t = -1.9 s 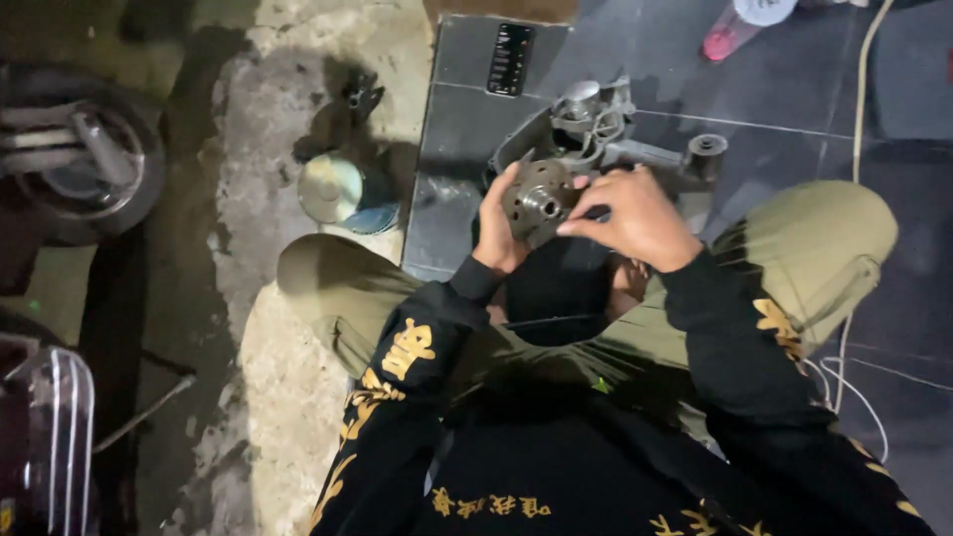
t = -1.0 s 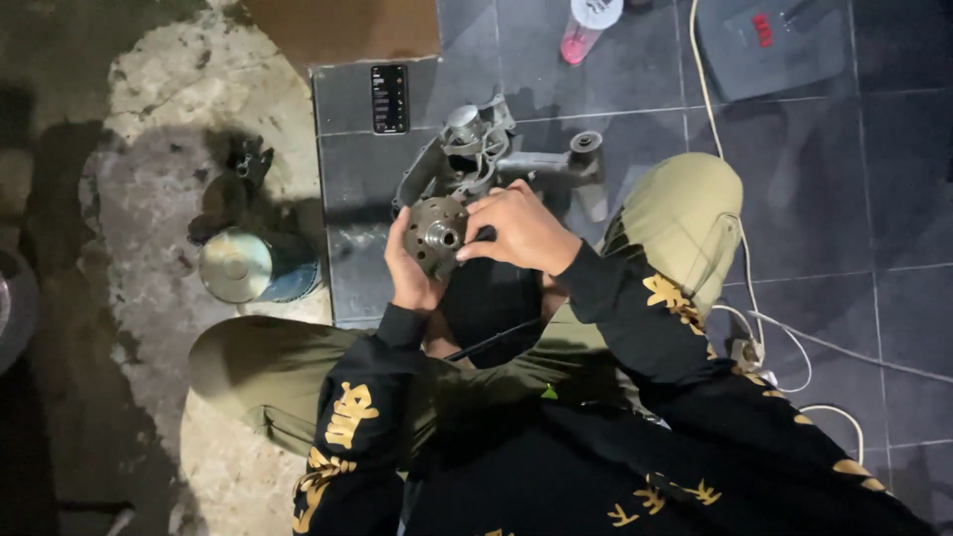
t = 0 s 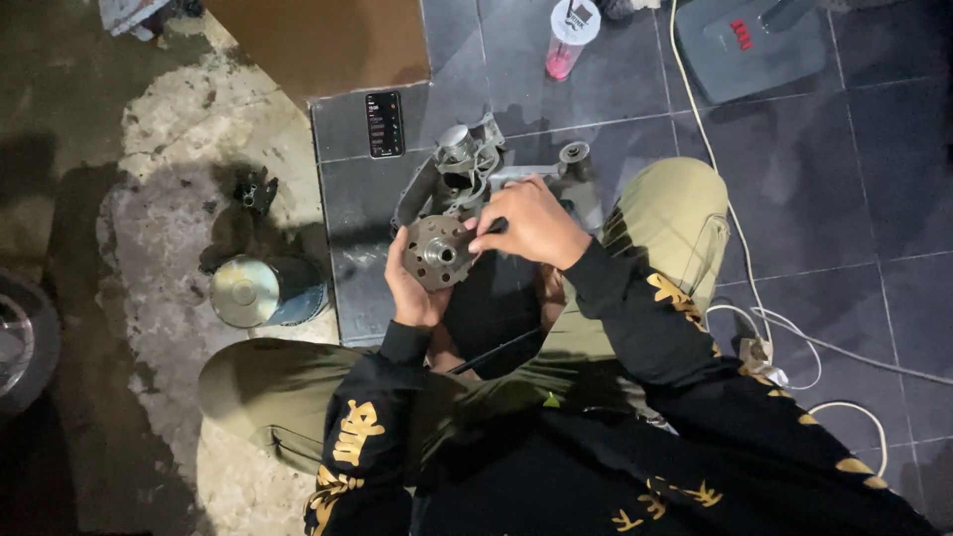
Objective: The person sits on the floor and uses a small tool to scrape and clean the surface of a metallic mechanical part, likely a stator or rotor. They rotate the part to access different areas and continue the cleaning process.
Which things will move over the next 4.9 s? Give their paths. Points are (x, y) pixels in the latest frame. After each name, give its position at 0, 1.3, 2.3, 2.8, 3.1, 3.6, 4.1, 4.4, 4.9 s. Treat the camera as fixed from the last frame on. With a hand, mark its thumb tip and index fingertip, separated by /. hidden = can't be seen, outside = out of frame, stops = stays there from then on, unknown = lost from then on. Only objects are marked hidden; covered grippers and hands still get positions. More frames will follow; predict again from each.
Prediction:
round metal rotor with holes: (439, 252) (444, 257) (451, 261) (460, 263) (462, 266) (460, 266) (460, 263) (463, 263) (446, 221)
small black-handled scraper: (488, 229) (484, 218) (480, 226) (492, 225) (493, 226) (498, 216) (489, 226) (481, 223) (471, 204)
left hand: (403, 221)/(438, 215) (409, 224)/(449, 220) (408, 220)/(470, 229) (419, 225)/(478, 231) (439, 231)/(480, 235) (438, 234)/(478, 236) (438, 234)/(475, 239) (429, 236)/(453, 237) (442, 184)/(455, 191)
right hand: (468, 249)/(483, 241) (462, 223)/(474, 216) (460, 242)/(470, 233) (475, 239)/(482, 233) (478, 244)/(484, 235) (479, 233)/(490, 223) (469, 246)/(477, 237) (459, 243)/(468, 232) (458, 215)/(467, 210)

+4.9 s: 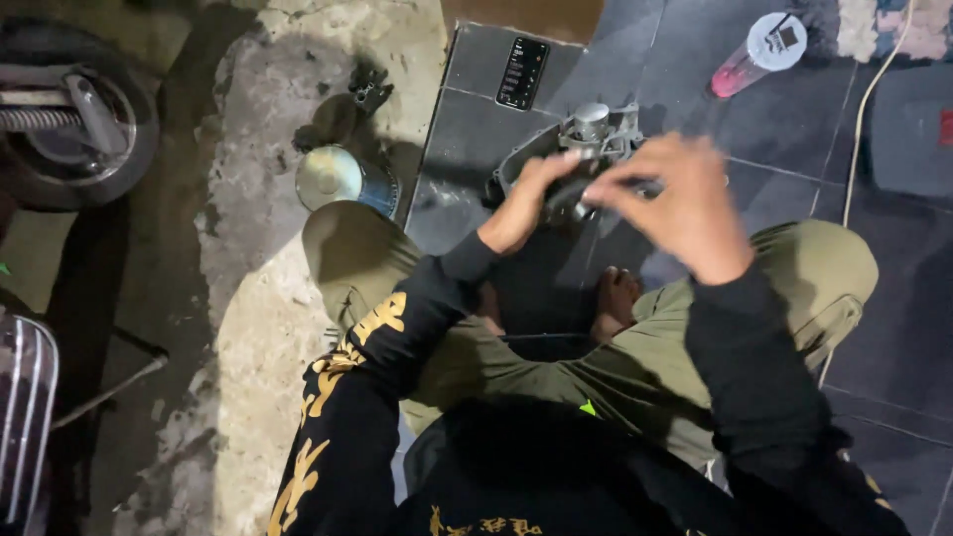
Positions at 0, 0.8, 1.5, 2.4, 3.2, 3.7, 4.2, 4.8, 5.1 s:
round metal rotor with holes: (570, 194) (586, 165) (555, 170) (556, 151) (542, 153) (543, 160) (551, 158) stops
small black-handled scraper: (614, 188) (615, 165) (623, 149) (618, 153) (608, 155) (608, 162) (604, 163) (622, 161) (609, 168)
left hand: (591, 155)/(590, 167) (581, 127)/(604, 156) (524, 135)/(536, 134) (537, 96)/(578, 102) (522, 102)/(559, 104) (518, 116)/(550, 119) (528, 105)/(566, 114) (510, 114)/(564, 123) (514, 106)/(562, 123)
right hand: (595, 193)/(606, 192) (605, 166)/(609, 154) (612, 148)/(613, 154) (603, 139)/(602, 153) (594, 141)/(594, 162) (591, 157)/(590, 177) (593, 151)/(593, 184) (604, 148)/(604, 172) (598, 153)/(608, 186)

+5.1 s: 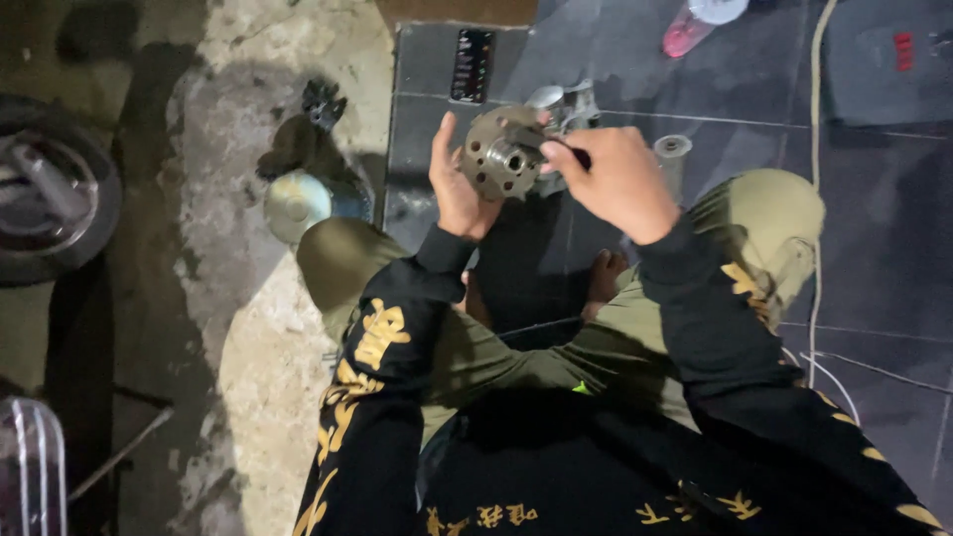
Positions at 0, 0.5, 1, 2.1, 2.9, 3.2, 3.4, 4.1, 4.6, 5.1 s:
round metal rotor with holes: (505, 152) (505, 147) (512, 153) (493, 141) (486, 140) (484, 135) (483, 132) (490, 140) (499, 145) (486, 140)
small black-handled scraper: (560, 152) (555, 142) (552, 135) (553, 153) (562, 156) (553, 169) (548, 168) (527, 189) (535, 184) (546, 179)
left hand: (454, 105)/(507, 113) (454, 100)/(517, 104) (462, 108)/(523, 120) (416, 116)/(506, 94) (409, 121)/(497, 90) (407, 120)/(489, 87) (402, 119)/(489, 78) (419, 121)/(504, 89) (431, 118)/(512, 87) (413, 124)/(490, 77)
right hand: (546, 139)/(564, 170) (548, 135)/(556, 161) (551, 129)/(551, 156) (538, 154)/(554, 181) (548, 154)/(560, 170) (539, 166)/(559, 189) (532, 168)/(566, 197) (510, 193)/(515, 201) (516, 182)/(530, 192) (531, 182)/(537, 197)

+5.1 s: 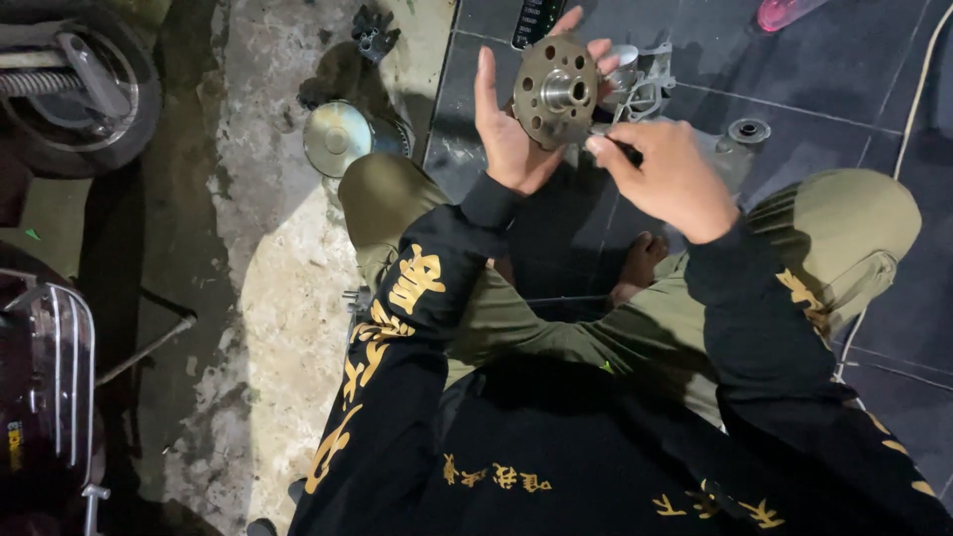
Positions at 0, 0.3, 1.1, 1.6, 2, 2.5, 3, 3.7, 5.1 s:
round metal rotor with holes: (557, 91) (548, 89) (552, 91) (563, 97) (540, 99) (550, 105) (554, 102) (545, 92) (533, 85)
small black-handled scraper: (610, 144) (604, 138) (595, 143) (588, 136) (585, 155) (585, 149) (583, 136) (677, 110) (603, 126)
left hand: (482, 61)/(575, 18) (475, 64)/(561, 16) (482, 64)/(564, 21) (500, 78)/(575, 36) (469, 79)/(544, 30) (482, 80)/(561, 42) (490, 79)/(562, 39) (463, 69)/(560, 32) (464, 60)/(547, 15)
right hand: (595, 145)/(596, 163) (588, 140)/(586, 154) (573, 143)/(575, 165) (569, 136)/(573, 157) (574, 162)/(572, 163) (570, 150)/(572, 163) (566, 135)/(579, 159) (657, 101)/(661, 140) (593, 120)/(621, 152)

